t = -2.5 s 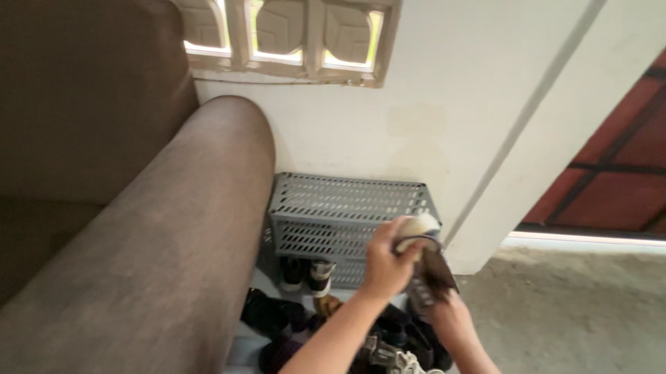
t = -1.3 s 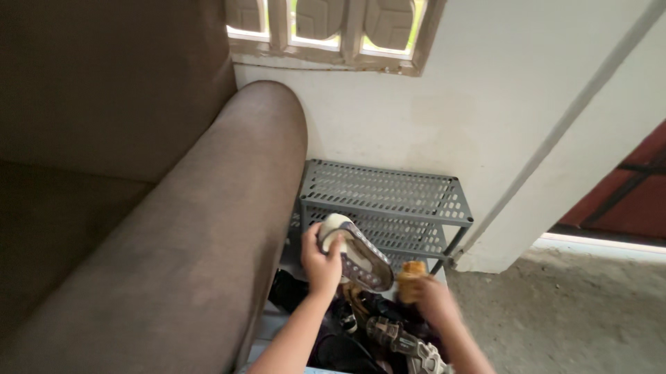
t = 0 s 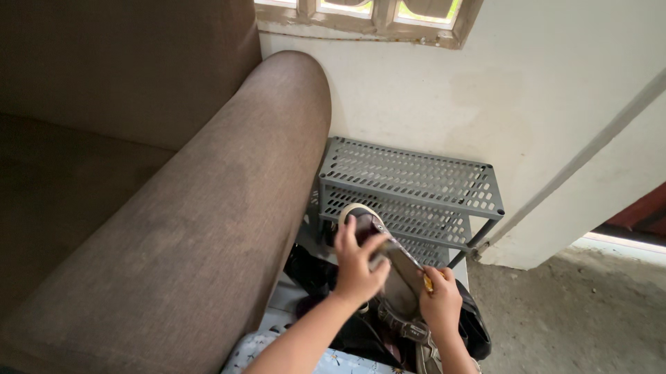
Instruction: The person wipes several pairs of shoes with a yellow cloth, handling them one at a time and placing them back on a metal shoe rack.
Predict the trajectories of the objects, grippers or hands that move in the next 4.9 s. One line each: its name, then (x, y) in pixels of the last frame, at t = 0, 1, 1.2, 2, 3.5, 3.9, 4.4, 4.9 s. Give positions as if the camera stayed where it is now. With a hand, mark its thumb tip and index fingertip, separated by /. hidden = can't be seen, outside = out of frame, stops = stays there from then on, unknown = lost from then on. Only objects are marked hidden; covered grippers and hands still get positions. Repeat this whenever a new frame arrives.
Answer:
gray laceless canvas sneaker: (387, 260) (387, 269) (387, 252) (420, 266) (424, 270) (416, 243) (409, 256) (414, 262)
yellow patterned cloth: (428, 282) (460, 274) (480, 261) (492, 259) (506, 272) (414, 275) (463, 272) (478, 261)
left hand: (385, 261)/(381, 235) (350, 234)/(352, 244) (358, 238)/(358, 244) (379, 264)/(380, 261) (375, 260)/(375, 257) (370, 251)/(369, 249) (377, 259)/(373, 249) (377, 259)/(375, 248)
right hand: (424, 281)/(423, 267) (455, 263)/(458, 256) (473, 267)/(493, 257) (493, 267)/(499, 260) (504, 275)/(506, 264) (379, 292)/(389, 271) (431, 272)/(443, 255) (478, 268)/(492, 255)

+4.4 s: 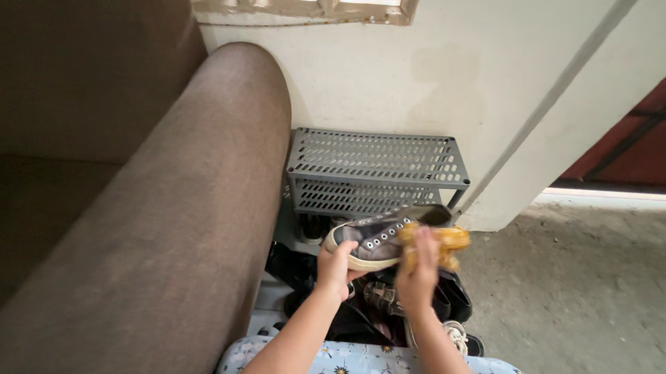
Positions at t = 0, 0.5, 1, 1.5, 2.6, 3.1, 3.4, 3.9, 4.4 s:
gray laceless canvas sneaker: (385, 237) (390, 241) (389, 241) (370, 266) (371, 264) (366, 266) (363, 264) (388, 252) (395, 248)
yellow patterned cloth: (437, 244) (450, 231) (439, 228) (379, 242) (399, 238) (399, 249) (387, 268) (376, 261) (364, 253)
left hand: (353, 245)/(349, 236) (354, 245)/(351, 234) (351, 241)/(347, 227) (364, 252)/(361, 237) (372, 257)/(367, 240) (355, 247)/(350, 226) (354, 240)/(344, 218) (382, 264)/(368, 237) (369, 267)/(366, 255)
right hand: (407, 249)/(416, 230) (452, 238)/(462, 223) (445, 236)/(442, 226) (381, 256)/(380, 237) (402, 239)/(401, 231) (400, 243)/(398, 233) (370, 282)/(378, 244) (387, 265)/(386, 246) (368, 265)/(369, 258)

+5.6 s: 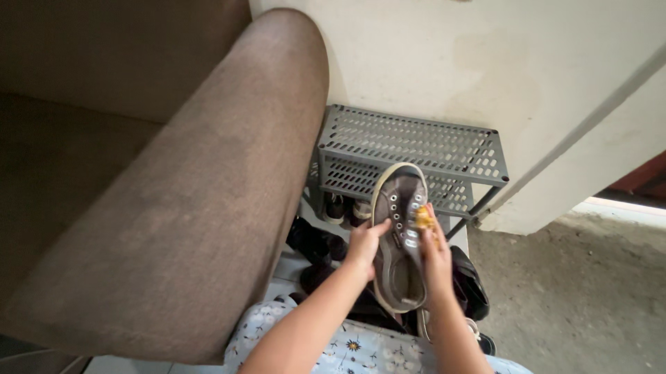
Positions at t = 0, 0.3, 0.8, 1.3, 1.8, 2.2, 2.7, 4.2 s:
gray laceless canvas sneaker: (400, 237) (364, 221) (366, 210) (403, 207) (410, 258) (430, 264) (408, 246) (420, 254)
yellow patterned cloth: (425, 219) (407, 245) (400, 268) (395, 229) (453, 228) (476, 240) (439, 242) (457, 230)
left hand: (385, 223)/(389, 219) (346, 211)/(348, 209) (363, 206)/(341, 200) (399, 237)/(379, 210) (412, 276)/(413, 237) (419, 289)/(423, 248) (405, 255)/(399, 218) (411, 280)/(416, 238)
right hand: (431, 231)/(429, 210) (408, 248)/(401, 234) (414, 255)/(412, 235) (397, 254)/(395, 236) (439, 237)/(437, 225) (493, 231)/(488, 218) (438, 237)/(424, 227) (464, 226)/(466, 221)

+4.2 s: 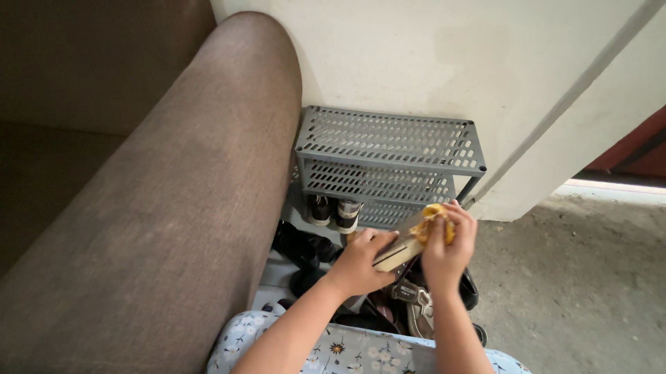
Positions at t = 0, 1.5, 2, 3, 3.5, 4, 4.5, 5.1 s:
gray laceless canvas sneaker: (401, 249) (365, 215) (334, 209) (385, 241) (328, 201) (402, 256) (396, 259) (335, 206)
yellow patterned cloth: (435, 223) (373, 238) (412, 233) (415, 253) (392, 254) (416, 258) (439, 275) (396, 288)
left hand: (392, 275)/(395, 234) (366, 217)/(356, 206) (334, 206)/(322, 179) (381, 252)/(387, 214) (335, 208)/(319, 170) (399, 281)/(408, 233) (387, 269)/(401, 233) (339, 208)/(331, 183)
right hand: (442, 219)/(443, 214) (371, 253)/(375, 224) (414, 243)/(413, 225) (409, 239)/(397, 236) (403, 244)/(393, 232) (442, 229)/(435, 217) (434, 227)/(417, 219) (399, 241)/(392, 243)

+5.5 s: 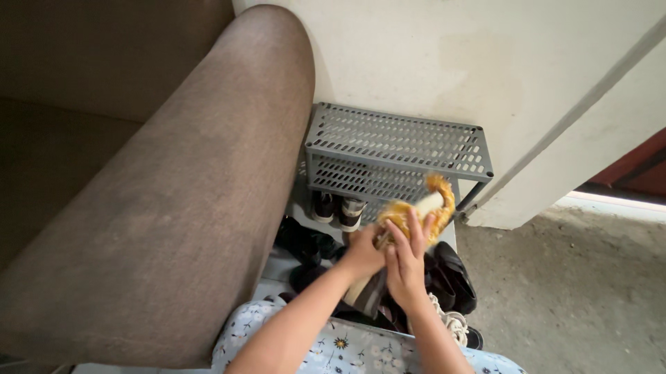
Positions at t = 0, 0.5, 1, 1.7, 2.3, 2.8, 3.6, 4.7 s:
gray laceless canvas sneaker: (385, 255) (406, 257) (393, 239) (387, 177) (394, 151) stops
yellow patterned cloth: (418, 211) (437, 213) (418, 237) (388, 236) (404, 200) (390, 214) (364, 240) (385, 224)
small black strap shoe: hidden hidden hidden (346, 264) hidden hidden (352, 215) (373, 239)
left hand: (401, 250)/(397, 223) (401, 273)/(413, 230) (384, 240)/(389, 224) (352, 201)/(339, 187) (334, 196)/(336, 186) (331, 200)/(335, 194) (334, 192)/(315, 174) (373, 242)/(372, 222)
right hand: (402, 244)/(400, 225) (450, 225)/(445, 213) (421, 233)/(408, 223) (404, 215)/(400, 209) (415, 191)/(412, 194) (356, 280)/(359, 257) (365, 239)/(370, 228) (392, 218)/(400, 216)

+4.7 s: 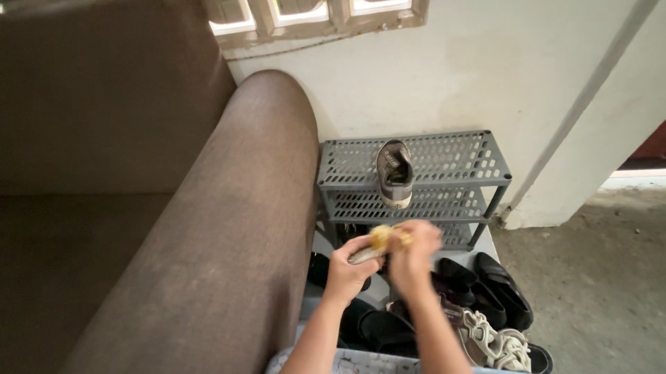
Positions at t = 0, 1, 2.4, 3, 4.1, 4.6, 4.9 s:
yellow patterned cloth: (387, 238) (417, 219) (367, 254) (380, 235) (399, 275) (417, 218) (401, 247)
small black strap shoe: (373, 256) (394, 261) (343, 228) (366, 259) (372, 241) (376, 236) (380, 254)
left hand: (379, 258)/(376, 238) (376, 248)/(388, 253) (323, 227)/(341, 220) (361, 240)/(376, 232) (355, 232)/(367, 224) (382, 254)/(370, 226) (391, 269)/(380, 239)
right hand: (393, 231)/(400, 228) (435, 222)/(424, 215) (365, 261)/(368, 247) (371, 242)/(370, 224) (431, 224)/(426, 225) (416, 238)/(418, 237) (409, 235)/(405, 239)

